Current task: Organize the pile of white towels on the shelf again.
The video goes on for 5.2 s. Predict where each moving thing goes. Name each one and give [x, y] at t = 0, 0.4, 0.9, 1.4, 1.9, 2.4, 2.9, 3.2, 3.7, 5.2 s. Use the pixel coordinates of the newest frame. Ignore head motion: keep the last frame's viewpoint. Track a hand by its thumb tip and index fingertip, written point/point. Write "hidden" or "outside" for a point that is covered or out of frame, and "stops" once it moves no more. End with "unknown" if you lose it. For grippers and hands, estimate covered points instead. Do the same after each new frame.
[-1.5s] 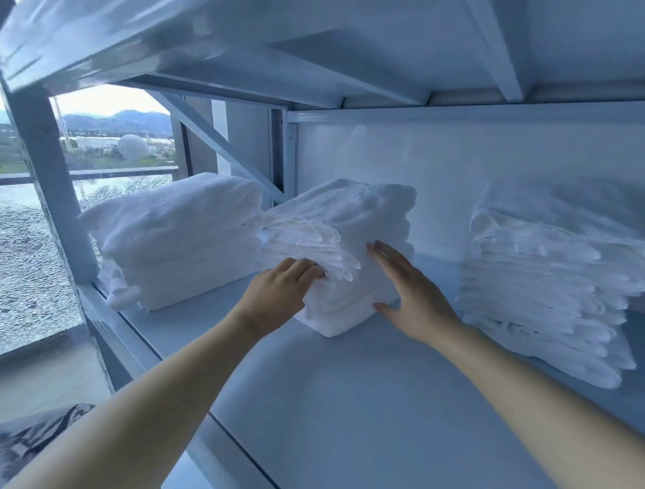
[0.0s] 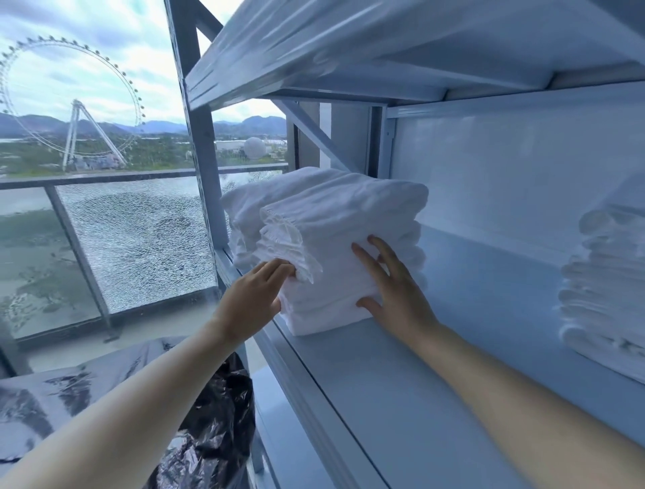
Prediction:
tall stack of folded white towels: [610, 282] [610, 282] [610, 282] [610, 282] [610, 282] [610, 282] [610, 282] [610, 282] outside outside
left hand: [269, 310]/[289, 277] [268, 272]/[282, 248] [326, 280]/[329, 242] [310, 252]/[320, 232] [393, 267]/[396, 242] outside [639, 375]/outside [633, 365]/outside [602, 348]/outside [623, 380]/outside
right hand: [360, 301]/[356, 245] [354, 294]/[354, 239] [347, 261]/[351, 209] [345, 245]/[348, 212] [413, 265]/[415, 226] outside outside outside outside outside

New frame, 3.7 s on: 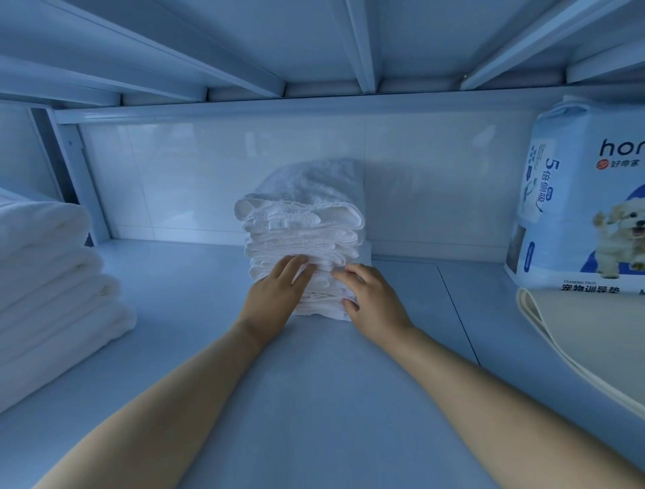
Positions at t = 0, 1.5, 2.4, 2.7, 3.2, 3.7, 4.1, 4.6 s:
tall stack of folded white towels: [305, 237] [306, 249] [266, 286] [190, 347] [211, 353] [238, 314] [173, 334] [81, 346]
left hand: [286, 301]/[306, 269] [292, 321]/[304, 307] [238, 366]/[252, 352] [163, 452]/[189, 429] [182, 481]/[197, 416] [164, 453]/[209, 379] outside/[119, 419] outside
right hand: [349, 301]/[335, 274] [347, 323]/[344, 305] [301, 373]/[296, 364] outside/[247, 464] [301, 413]/[275, 334] [304, 368]/[278, 320] [248, 391]/[217, 345] [159, 423]/[121, 360]

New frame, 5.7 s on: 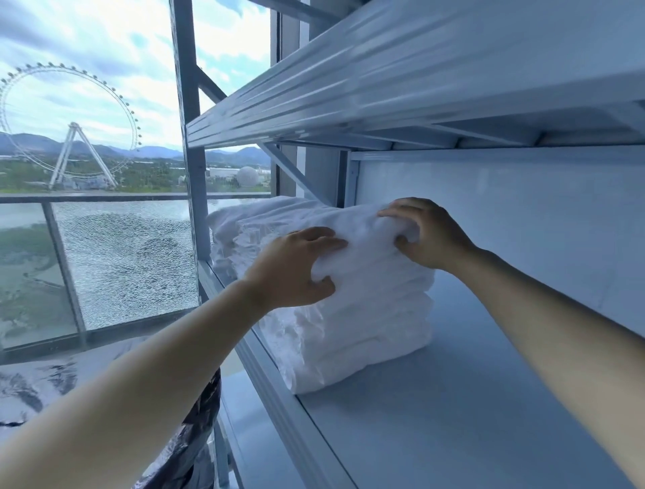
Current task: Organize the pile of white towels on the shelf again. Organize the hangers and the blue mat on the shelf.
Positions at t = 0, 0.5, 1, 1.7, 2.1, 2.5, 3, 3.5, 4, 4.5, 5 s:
tall stack of folded white towels: [348, 297] [354, 292] [357, 296] [361, 291] [345, 290] [345, 290] [345, 290] hidden hidden hidden hidden
left hand: [333, 280]/[345, 240] [345, 249]/[355, 222] [348, 289]/[352, 246] [352, 305]/[351, 260] [348, 336]/[350, 294] [340, 458]/[356, 407] unknown
right hand: [400, 238]/[380, 215] [422, 211]/[409, 206] [398, 260]/[377, 216] [386, 285]/[382, 231] [416, 335]/[409, 280] [433, 467]/[430, 409] unknown

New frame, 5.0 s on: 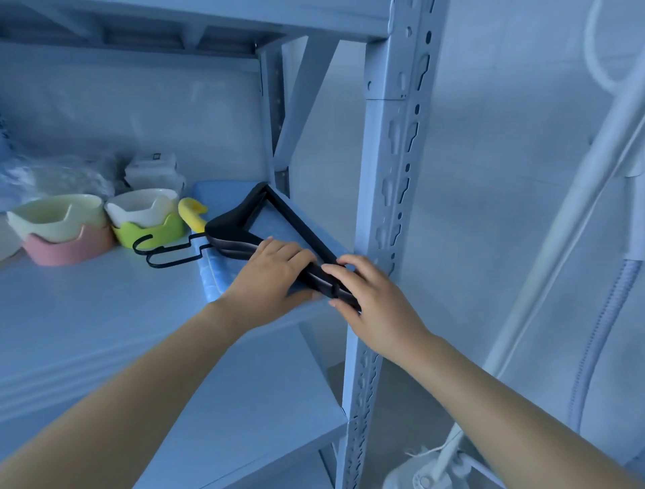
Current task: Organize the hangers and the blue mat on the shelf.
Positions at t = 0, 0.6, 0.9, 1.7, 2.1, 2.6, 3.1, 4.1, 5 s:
bunch of black hangers: [274, 237] [268, 229] [265, 225] [263, 212] [253, 209] [248, 207] [255, 211] [262, 202] [241, 195]
left hand: [321, 291]/[311, 270] [316, 280]/[303, 243] [310, 273]/[296, 232] [277, 279]/[264, 249] [275, 283]/[268, 248] [264, 247]/[260, 223] [269, 233]/[283, 228] [265, 218]/[281, 224] [241, 210]/[254, 217]
right hand: [333, 299]/[325, 265] [320, 281]/[313, 252] [314, 270]/[305, 242] [308, 257]/[298, 235] [281, 241]/[282, 213] [280, 242]/[279, 223] [288, 244]/[304, 241] [293, 241]/[308, 240] [270, 230]/[282, 228]

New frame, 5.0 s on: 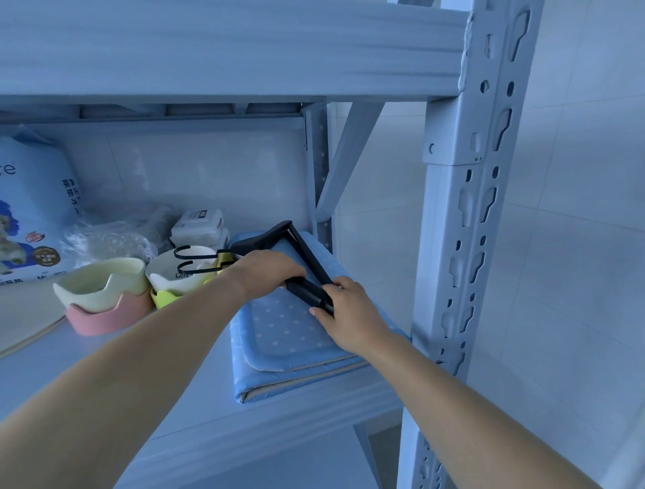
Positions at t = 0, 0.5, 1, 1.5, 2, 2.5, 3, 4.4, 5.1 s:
bunch of black hangers: [280, 259] [276, 246] [272, 239] [277, 238] [280, 242] [281, 243] [278, 243] [281, 254] [281, 254]
folded blue polka-dot mat: [297, 323] [297, 323] [297, 323] [297, 323] [297, 323] [297, 323] [297, 323] [303, 307] [293, 287]
left hand: [279, 277]/[293, 285] [252, 264]/[280, 268] [263, 268]/[279, 267] [271, 257]/[293, 253] [225, 257]/[228, 248] [195, 275]/[209, 265] [192, 269]/[209, 257] [313, 365]/[313, 320] [301, 335]/[301, 300]
right hand: [310, 305]/[324, 301] [300, 291]/[313, 291] [289, 277]/[301, 277] [291, 274]/[305, 273] [303, 280]/[310, 276] [308, 281]/[311, 277] [301, 281]/[311, 275] [319, 361]/[312, 322] [307, 335]/[302, 304]

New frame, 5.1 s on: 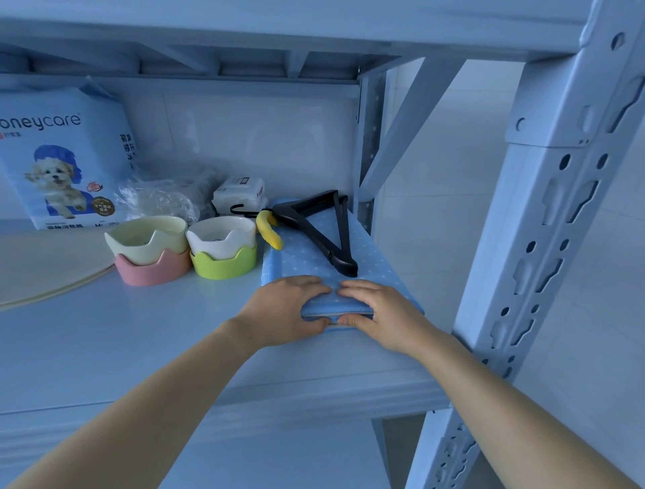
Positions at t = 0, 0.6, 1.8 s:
left hand: [330, 318]/[334, 281] [326, 278]/[319, 265] [326, 259]/[346, 240]
right hand: [336, 318]/[335, 286] [332, 268]/[335, 248] [341, 268]/[343, 250]

